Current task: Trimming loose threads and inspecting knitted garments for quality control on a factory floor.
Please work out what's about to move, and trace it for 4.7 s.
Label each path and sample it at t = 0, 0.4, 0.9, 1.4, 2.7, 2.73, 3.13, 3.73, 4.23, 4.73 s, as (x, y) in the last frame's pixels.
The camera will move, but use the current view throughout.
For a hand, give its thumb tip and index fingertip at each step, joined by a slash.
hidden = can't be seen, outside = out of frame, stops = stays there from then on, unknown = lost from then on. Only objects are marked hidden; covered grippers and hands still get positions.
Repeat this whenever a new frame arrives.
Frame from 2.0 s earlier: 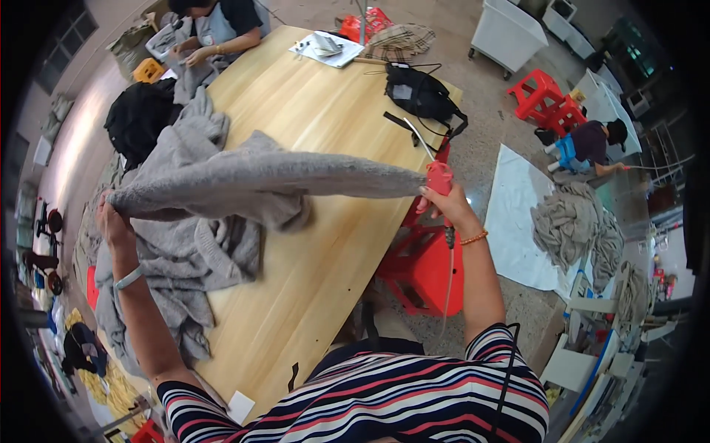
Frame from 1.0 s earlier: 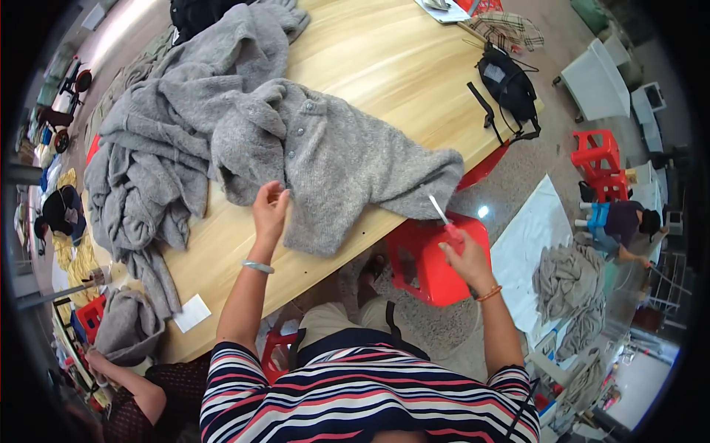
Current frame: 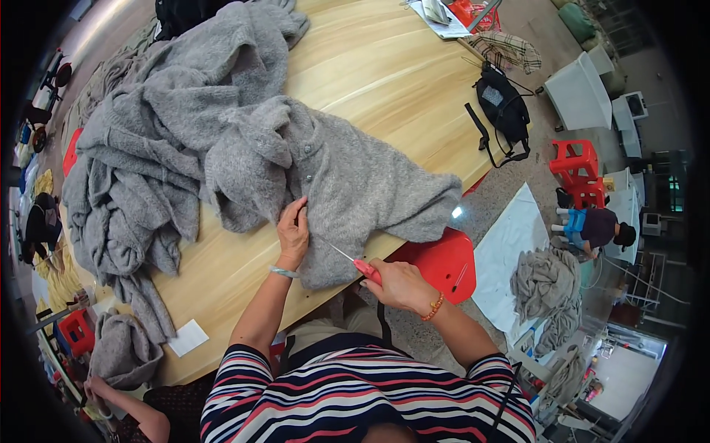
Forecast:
gray knitted cardigan with buttons: (327, 183) (325, 180) (328, 175) (322, 171) (354, 149) (354, 149) (354, 149) (366, 147) (371, 156) (366, 153)
red air blow gun with metal nozzle: (367, 269) (362, 243) (349, 215) (331, 265) (429, 264) (428, 263) (439, 254) (461, 256) (433, 269) (439, 259)
left hand: (300, 210)/(302, 199) (312, 179)/(311, 165) (317, 143)/(304, 131) (273, 143)/(274, 124) (324, 215)/(330, 208) (325, 215)/(331, 208) (337, 219)/(343, 215) (342, 192)/(330, 176) (340, 196)/(333, 184) (341, 196)/(341, 199)
right hand: (367, 281)/(374, 267) (363, 257)/(371, 244) (355, 232)/(368, 223) (331, 281)/(324, 258) (414, 275)/(407, 254) (414, 276)/(406, 256) (414, 267)/(410, 244) (429, 264)/(429, 240) (415, 278)/(410, 256) (417, 268)/(414, 248)

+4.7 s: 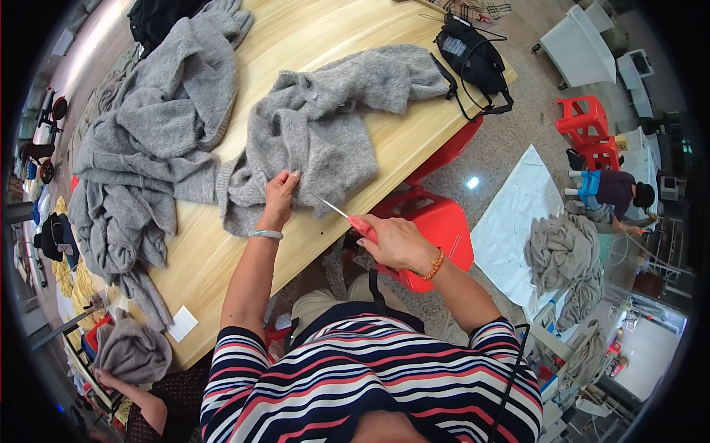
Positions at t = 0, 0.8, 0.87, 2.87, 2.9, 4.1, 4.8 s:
gray knitted cardigan with buttons: (314, 127) (327, 119) (326, 119) (238, 168) (235, 167) (224, 121) (231, 218)
red air blow gun with metal nozzle: (362, 227) (440, 275) (438, 279) (433, 263) (433, 263) (433, 263) hidden
left hand: (298, 174)/(299, 177) (280, 177)/(287, 175) (276, 183)/(281, 178) (200, 220)/(183, 195) (196, 203)/(176, 176) (107, 257)/(97, 244) (217, 318)/(207, 308)
right hand: (365, 240)/(362, 218) (425, 279)/(428, 286) (424, 283)/(426, 289) (217, 85)/(211, 77) (199, 110)/(192, 100) (373, 62)/(358, 45) (214, 172)/(199, 163)

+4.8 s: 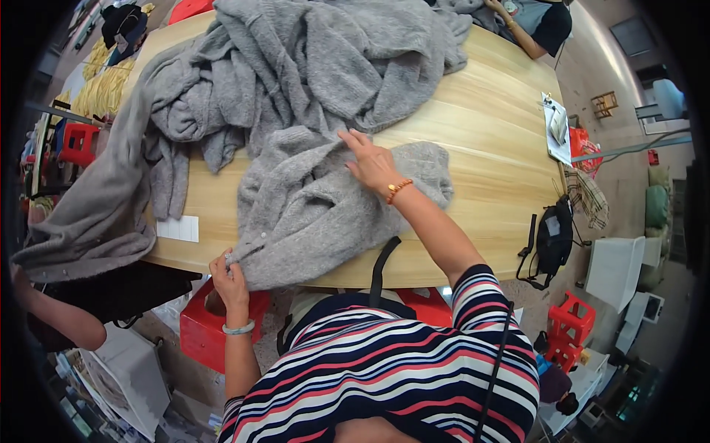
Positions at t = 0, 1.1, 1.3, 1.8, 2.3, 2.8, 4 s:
gray knitted cardigan with buttons: (327, 208) (379, 188) (380, 175) (392, 191) (377, 190) (376, 186) (343, 230)
left hand: (231, 266)/(228, 249) (308, 252)/(309, 243) (313, 244)/(313, 234) (313, 248)/(307, 238) (327, 266)/(325, 259) (319, 268)/(312, 260) (286, 217)/(276, 211)
right hand: (347, 160)/(343, 140) (430, 213)/(427, 205) (421, 225)/(411, 212) (430, 279)/(419, 266) (337, 270)/(335, 267) (336, 234)/(328, 208) (297, 195)/(287, 189)

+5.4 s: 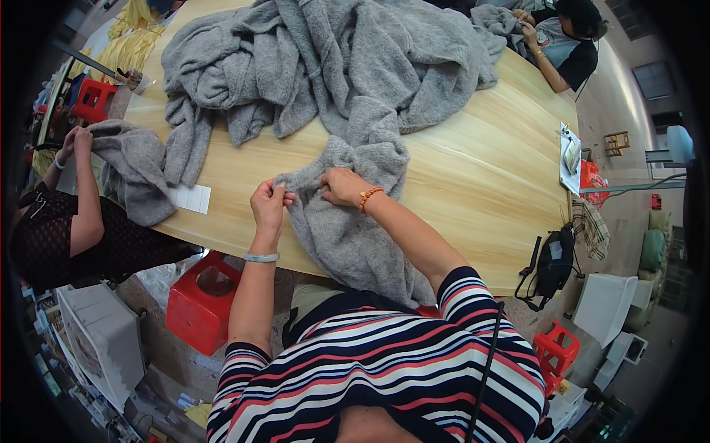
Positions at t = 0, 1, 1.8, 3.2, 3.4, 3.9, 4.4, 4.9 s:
gray knitted cardigan with buttons: (357, 221) (365, 223) (365, 225) (375, 242) (374, 244) (379, 233) stops
left hand: (282, 182)/(283, 180) (289, 168)/(289, 166) (295, 171)/(295, 167) (314, 194)/(317, 187) (313, 193)/(317, 185) (316, 205)/(313, 190) (312, 206)/(310, 194) (314, 214)/(317, 206)
right hand: (326, 196)/(323, 187) (346, 196)/(341, 187) (348, 192)/(340, 186) (334, 199)/(333, 194) (330, 198)/(329, 195) (326, 196)/(322, 195) (328, 203)/(314, 190) (333, 214)/(333, 208)

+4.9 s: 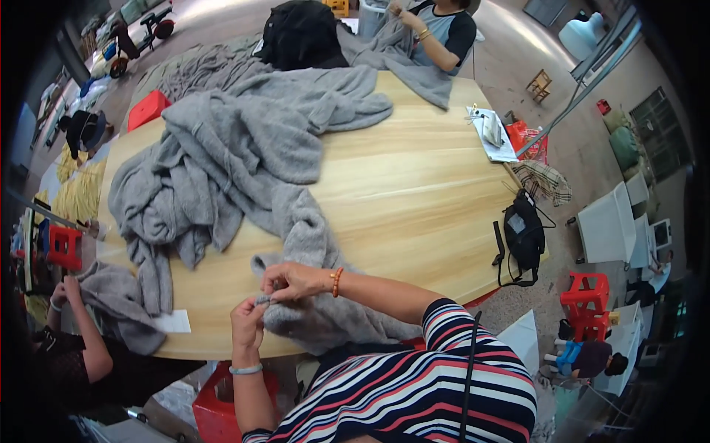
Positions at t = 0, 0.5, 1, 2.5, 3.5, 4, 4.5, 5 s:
gray knitted cardigan with buttons: (324, 301) (319, 295) (323, 301) (343, 276) (382, 265) (374, 257) (386, 255) (399, 263)
small metal thread snips: hidden hidden hidden hidden (435, 378) (435, 378) (436, 376) (441, 339)
left hand: (265, 304)/(265, 297) (266, 303)/(264, 298) (287, 311)/(286, 306) (307, 310)/(304, 295) (296, 297)/(304, 294) (296, 308)/(293, 302) (340, 309)/(335, 306) (341, 312)/(339, 311)
right hand: (276, 300)/(275, 295) (278, 300)/(276, 298) (294, 311)/(297, 308) (355, 262)/(343, 254) (410, 392)/(412, 393) (424, 376)/(426, 379) (425, 379)/(426, 379) (434, 348)/(434, 344)

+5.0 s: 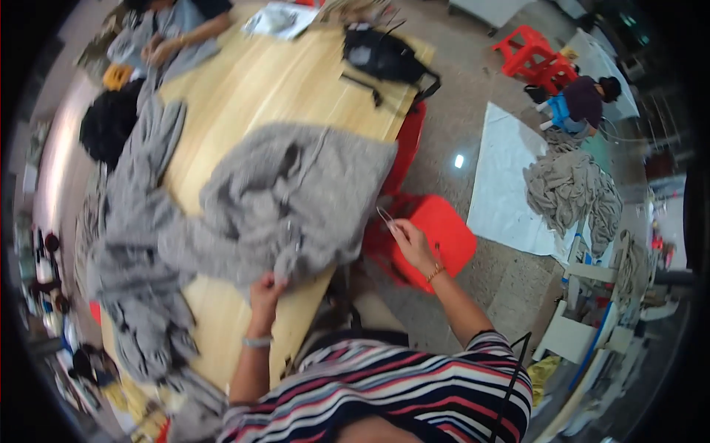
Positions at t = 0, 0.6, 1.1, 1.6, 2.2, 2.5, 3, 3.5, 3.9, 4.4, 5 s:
gray knitted cardigan with buttons: (283, 199) (261, 225) (261, 231) (259, 238) (258, 235) (258, 233) (257, 235) (285, 217) (286, 217) (278, 210) (282, 204)
small metal thread snips: (387, 218) (284, 302) (286, 306) (295, 303) (283, 297) (280, 301) (271, 307) (276, 300) (292, 299) (320, 303) (305, 277)
left hand: (283, 283)/(283, 282) (273, 290)/(278, 287) (278, 298)/(275, 290) (287, 306)/(271, 293) (258, 294)/(266, 293) (252, 292)/(256, 293) (254, 297)/(256, 295) (266, 299)/(266, 293) (278, 295)/(280, 290) (289, 253)/(297, 256) (275, 242)/(273, 242)
right hand: (393, 231)/(392, 225) (302, 305)/(301, 292) (299, 312)/(299, 299) (306, 306)/(303, 291) (301, 301)/(300, 288) (298, 302)/(297, 290) (291, 311)/(288, 297) (292, 311)/(281, 279) (303, 306)/(292, 287) (332, 311)/(324, 291) (316, 286)/(309, 265)

